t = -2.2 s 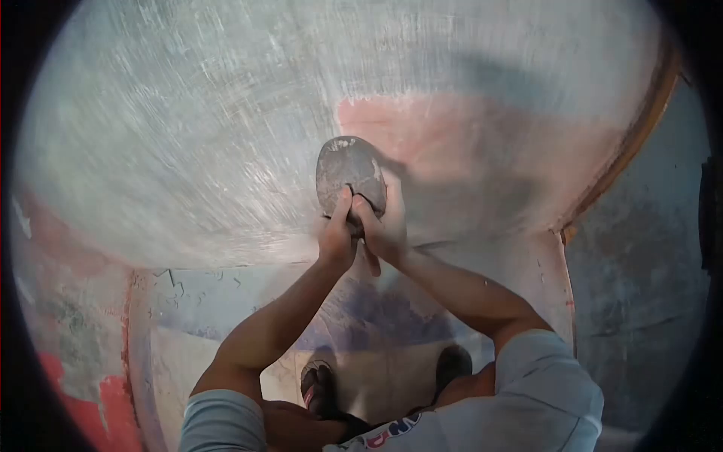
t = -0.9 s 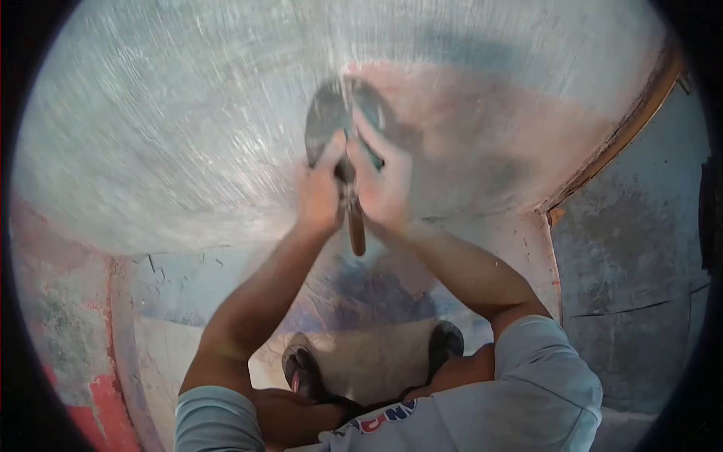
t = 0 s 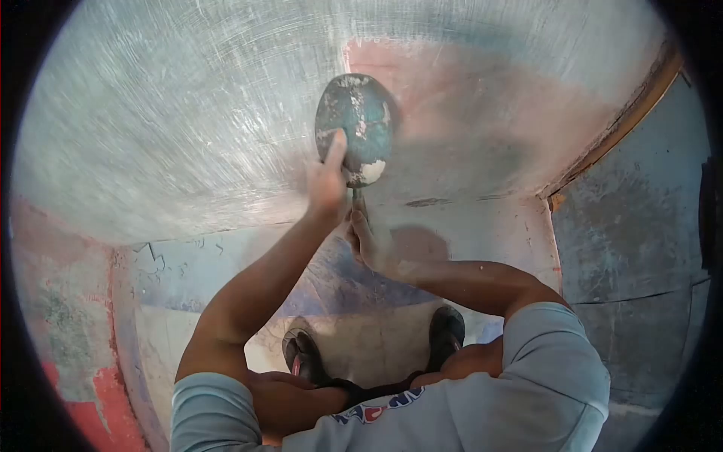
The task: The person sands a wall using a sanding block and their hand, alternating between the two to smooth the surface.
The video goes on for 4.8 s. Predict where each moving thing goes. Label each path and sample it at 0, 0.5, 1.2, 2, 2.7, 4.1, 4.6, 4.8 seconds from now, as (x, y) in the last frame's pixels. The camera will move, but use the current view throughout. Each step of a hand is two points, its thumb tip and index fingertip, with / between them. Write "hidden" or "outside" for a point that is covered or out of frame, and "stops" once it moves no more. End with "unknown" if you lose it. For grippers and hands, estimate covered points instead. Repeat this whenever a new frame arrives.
oval metal scraper with wooden handle: (354, 132) (351, 104) (344, 99) (354, 138) (359, 139) (363, 134) (362, 97) (363, 135)
left hand: (342, 134)/(354, 136) (357, 140)/(373, 150) (348, 134)/(365, 139) (357, 170)/(368, 160) (363, 166)/(372, 159) (365, 157)/(376, 151) (370, 146)/(378, 146) (367, 156)/(376, 147)
right hand: (353, 211)/(345, 223) (350, 197)/(344, 219) (353, 191)/(344, 219) (354, 223)/(348, 234) (354, 213)/(348, 229) (361, 207)/(354, 228) (358, 188)/(352, 219) (358, 206)/(353, 235)

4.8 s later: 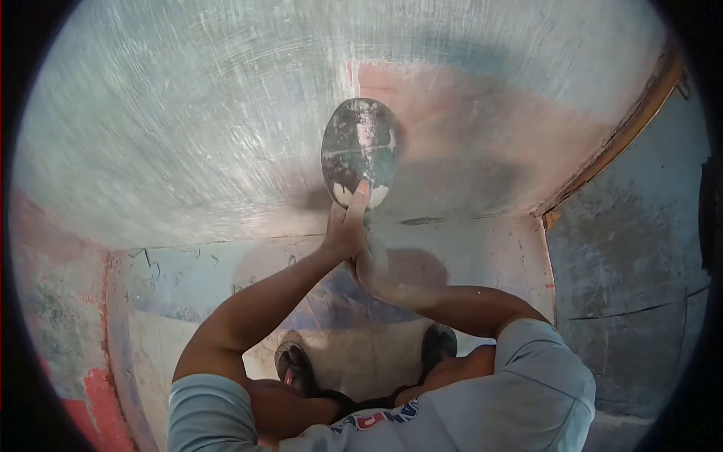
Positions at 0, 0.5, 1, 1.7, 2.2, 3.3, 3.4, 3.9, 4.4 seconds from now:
oval metal scraper with wooden handle: (359, 156) (363, 117) (352, 156) (352, 145) (356, 118) (353, 128) (359, 153) (365, 160) (370, 137)
left hand: (362, 177)/(371, 168) (362, 159)/(375, 160) (354, 178)/(365, 167) (353, 166)/(367, 168) (356, 158)/(370, 167) (354, 166)/(369, 170) (361, 179)/(372, 171) (367, 189)/(378, 184) (371, 174)/(383, 169)
right hand: (353, 225)/(347, 252) (347, 211)/(340, 238) (349, 225)/(341, 252) (349, 220)/(341, 251) (350, 211)/(344, 245) (350, 216)/(343, 242) (355, 227)/(348, 251) (361, 235)/(356, 254) (364, 222)/(357, 246)

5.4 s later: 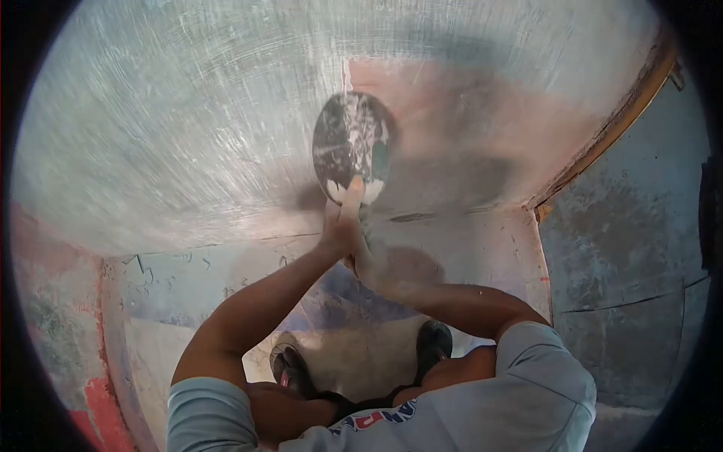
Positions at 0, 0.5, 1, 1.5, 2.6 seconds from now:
oval metal scraper with wooden handle: (350, 151) (350, 122) (346, 153) (357, 141) (362, 130)
left hand: (352, 175)/(364, 172) (354, 163)/(368, 158) (350, 178)/(360, 169) (360, 176)/(371, 166) (365, 167)/(375, 159)
right hand: (348, 233)/(342, 244) (349, 215)/(345, 247) (345, 230)/(342, 250) (356, 226)/(351, 251) (358, 226)/(354, 232)

